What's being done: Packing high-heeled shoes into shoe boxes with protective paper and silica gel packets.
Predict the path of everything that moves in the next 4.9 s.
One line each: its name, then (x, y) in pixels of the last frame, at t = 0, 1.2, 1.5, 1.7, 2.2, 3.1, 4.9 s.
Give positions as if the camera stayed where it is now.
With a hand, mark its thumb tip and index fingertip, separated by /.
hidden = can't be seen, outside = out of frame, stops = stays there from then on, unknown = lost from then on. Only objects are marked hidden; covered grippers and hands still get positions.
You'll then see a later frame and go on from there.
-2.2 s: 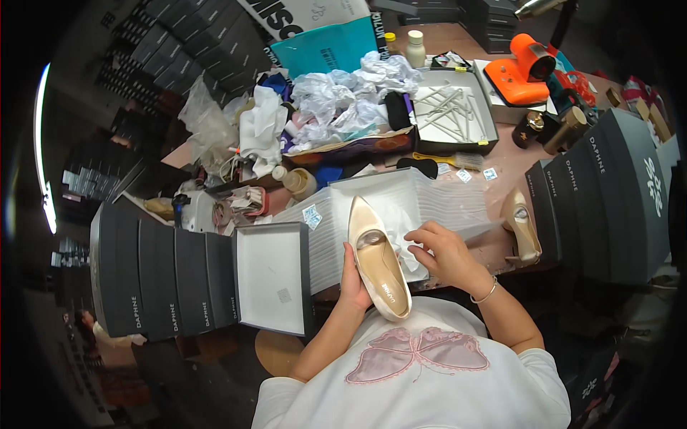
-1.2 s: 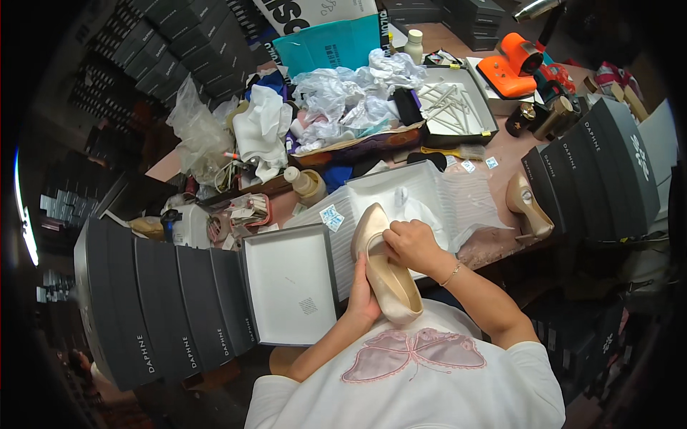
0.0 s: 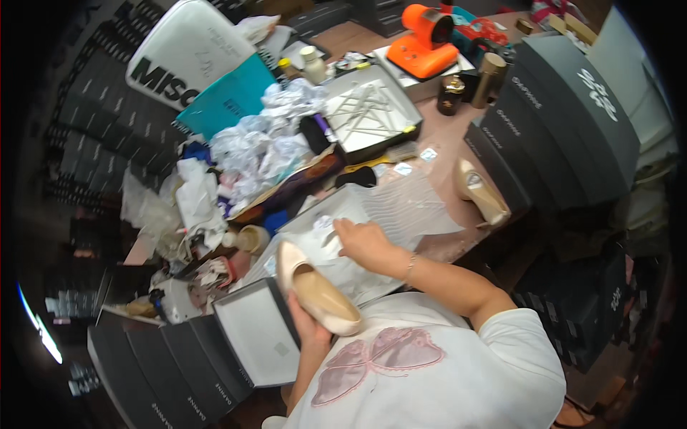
beige satin high-heeled shoe: (316, 292) (357, 313) (330, 329) (332, 331) (322, 293) (318, 299) (323, 293)
crumpled tissue paper ball: (323, 225) (305, 235) stops
white pointed toe insert: (332, 242) (334, 219) (334, 219) (334, 219) (334, 219) (334, 219) hidden
left hand: (288, 290)/(305, 278) (344, 348)/(315, 337) (332, 364)/(286, 312) (343, 376)/(297, 328) (271, 264)/(295, 255) (269, 298)/(288, 278) (290, 295)/(319, 273)
right hand: (342, 248)/(341, 228) (357, 359)/(321, 347) (346, 342)/(307, 324) (349, 362)/(308, 347) (334, 330)/(311, 296) (297, 304)/(311, 293) (325, 244)/(319, 241)

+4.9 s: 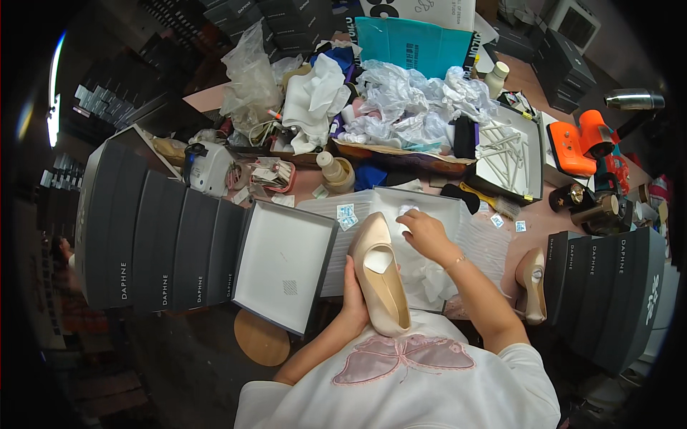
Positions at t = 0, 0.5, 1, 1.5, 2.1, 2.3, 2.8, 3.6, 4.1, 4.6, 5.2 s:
beige satin high-heeled shoe: (379, 273) (370, 276) (397, 298) (394, 297) (393, 291) (405, 279) (415, 291) (398, 268) (412, 280) (403, 268) (404, 244)
crumpled tissue paper ball: (406, 212) (406, 212) (406, 212) (406, 212) (406, 212) (406, 212) (403, 235) (398, 272) (416, 268) (409, 252) hidden
white pointed toe insert: hidden hidden (392, 217) (414, 214) (406, 279) (408, 273) hidden hidden hidden hidden hidden
left hand: (349, 255)/(386, 254) (366, 270)/(382, 264) (408, 301)/(410, 266) (392, 284)/(391, 252) (401, 280)/(406, 255) (399, 284)/(398, 251) (413, 296)/(396, 261) (397, 286)/(376, 255) (406, 295)/(389, 260) (397, 282)/(400, 251) (389, 264)/(391, 217)
right hand: (404, 231)/(400, 224) (426, 222)/(421, 217) (407, 214)/(405, 212) (432, 217)/(428, 209) (423, 284)/(421, 272) (423, 279)/(425, 272) (423, 246)/(415, 217) (413, 280)/(402, 266) (417, 266)/(425, 240) (413, 257)/(426, 212) (436, 301)/(443, 270)

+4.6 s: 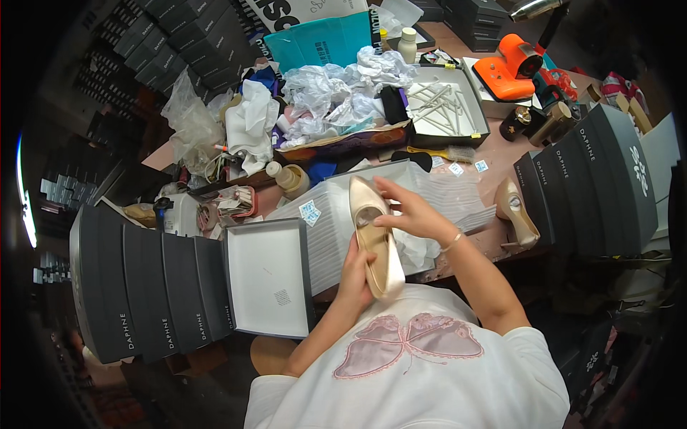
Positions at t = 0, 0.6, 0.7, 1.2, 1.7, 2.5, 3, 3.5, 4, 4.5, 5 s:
beige satin high-heeled shoe: (375, 238) (363, 213) (374, 215) (345, 239) (477, 194) (497, 213) (473, 254) (437, 256) (430, 262) (448, 270) (458, 248)
white fabric dust bag: (416, 249) (416, 249) (416, 249) (416, 249) (391, 234) (396, 204) (396, 196) (374, 208) (370, 214) (396, 260) (454, 262)
left hand: (374, 254)/(369, 226) (355, 235)/(343, 193) (362, 236)/(345, 192) (326, 238)/(351, 222) (362, 235)/(362, 201) (364, 230)/(360, 202) (351, 179)/(350, 174) (350, 270)/(342, 217) (333, 254)/(323, 236) (417, 301)/(437, 286) (466, 341)/(494, 325)
right hand: (377, 223)/(376, 178) (413, 254)/(409, 224) (396, 260)/(391, 227) (368, 271)/(363, 236) (486, 240)/(473, 220) (520, 249)/(496, 231) (519, 302)/(482, 279) (460, 258)/(433, 255) (468, 257)/(435, 259) (458, 271)/(430, 252) (430, 278)/(422, 244)

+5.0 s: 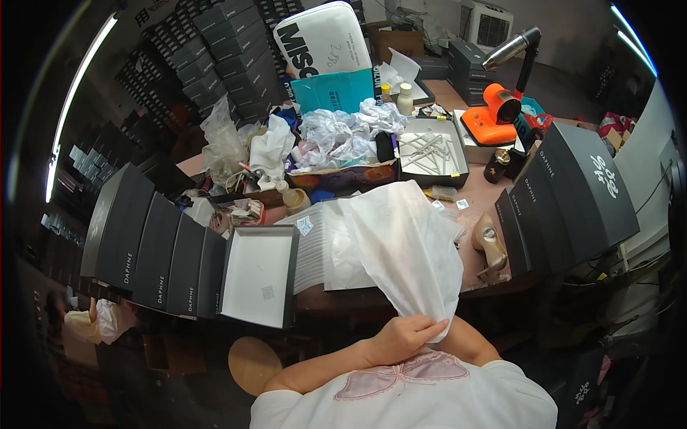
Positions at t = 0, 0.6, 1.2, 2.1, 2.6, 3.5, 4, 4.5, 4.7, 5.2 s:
beige satin high-heeled shoe: (413, 247) (313, 194) (319, 185) (383, 258) hidden hidden hidden (353, 246) (349, 243) hidden
white fabric dust bag: (406, 252) (320, 207) (327, 208) (388, 266) hidden hidden (346, 235) (348, 256) (347, 250) (344, 255)
white fabric dust bag: (346, 257) (346, 257) (346, 257) (346, 257) (355, 254) (311, 169) (318, 227) (271, 175) (258, 203) (315, 192)
left hand: (423, 339)/(447, 319) (314, 238)/(315, 227) (304, 229)/(309, 220) (395, 289)/(395, 272) (364, 243)/(368, 226) (286, 175)/(295, 174) (309, 218)/(325, 219) (244, 181)/(250, 172) (233, 205)/(237, 200) (317, 199)/(327, 194)
right hand: (386, 268)/(384, 243) (366, 290)/(364, 274) (423, 274)/(421, 271) (389, 280)/(396, 259) unknown

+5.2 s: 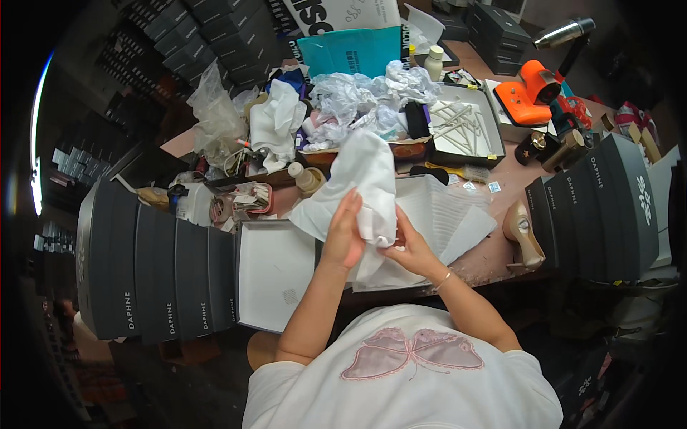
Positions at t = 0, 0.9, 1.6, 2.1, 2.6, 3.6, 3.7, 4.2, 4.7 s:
beige satin high-heeled shoe: (522, 236) (522, 234) (414, 329) (391, 360) (413, 331) (459, 210) (417, 197) (418, 217) (442, 237)
white fabric dust bag: (354, 193) (393, 231) (381, 256) (335, 294) (339, 335) (459, 210) (441, 205) (418, 219) (454, 238)
left hand: (355, 198)/(362, 186) (370, 285)/(368, 283) (354, 285)/(352, 280) (331, 313)/(327, 310) (352, 338)/(350, 326) (446, 270)/(421, 239) (420, 261)/(405, 235) (377, 211)/(370, 191) (413, 255)/(403, 235)
right hand: (387, 241)/(393, 213) (515, 263)/(524, 246) (456, 350)/(434, 331) (445, 378)/(417, 356) (450, 329)/(417, 323) (426, 266)/(417, 246) (419, 286)/(410, 265) (470, 233)/(440, 225) (477, 261)/(451, 241)

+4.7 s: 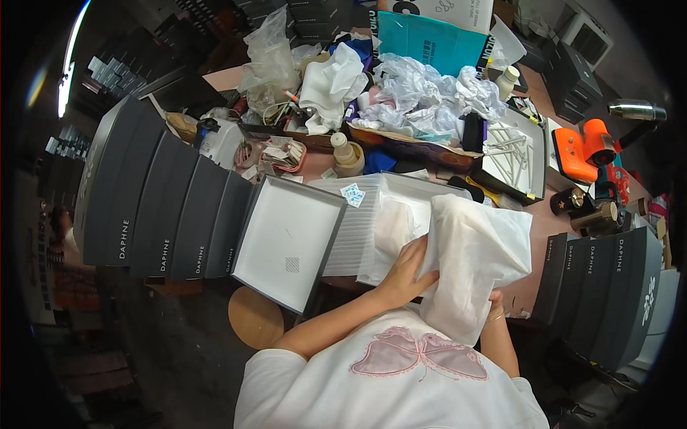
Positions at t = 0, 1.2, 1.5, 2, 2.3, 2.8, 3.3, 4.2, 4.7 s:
beige satin high-heeled shoe: (462, 257) (527, 294) (450, 244) (411, 226) (416, 222) (416, 223) hidden hidden hidden
white fabric dust bag: (472, 263) (530, 300) (455, 243) (412, 226) (413, 223) (417, 228) (406, 205) stops
gray shoe box lid: (287, 245) (287, 245) (287, 245) (287, 245) (287, 245) (287, 245) (289, 236) (290, 205) (298, 205)
striped white wrapping paper: (360, 231) (428, 217) (391, 212) (457, 228) (457, 228) (462, 233) (402, 235) (404, 241) (402, 241)
white foam sheet: (487, 255) (487, 255) (487, 255) (487, 255) (487, 255) (481, 237) (383, 227) (411, 240) (412, 228)
left hand: (428, 266)/(425, 242) (437, 251)/(436, 241) (414, 263)/(425, 248) (408, 251)/(419, 239) (394, 262)/(398, 251) (404, 259)/(401, 244) (326, 271)/(315, 271) (291, 237)/(294, 233) (296, 235)/(299, 228)
right hand: (486, 292)/(466, 263) (536, 336)/(536, 295) (467, 280)/(458, 257) (413, 245)/(430, 224) (417, 245)/(429, 230) (448, 263)/(447, 253) (388, 266)/(390, 239) (451, 248)/(458, 244) (439, 252)/(444, 246)

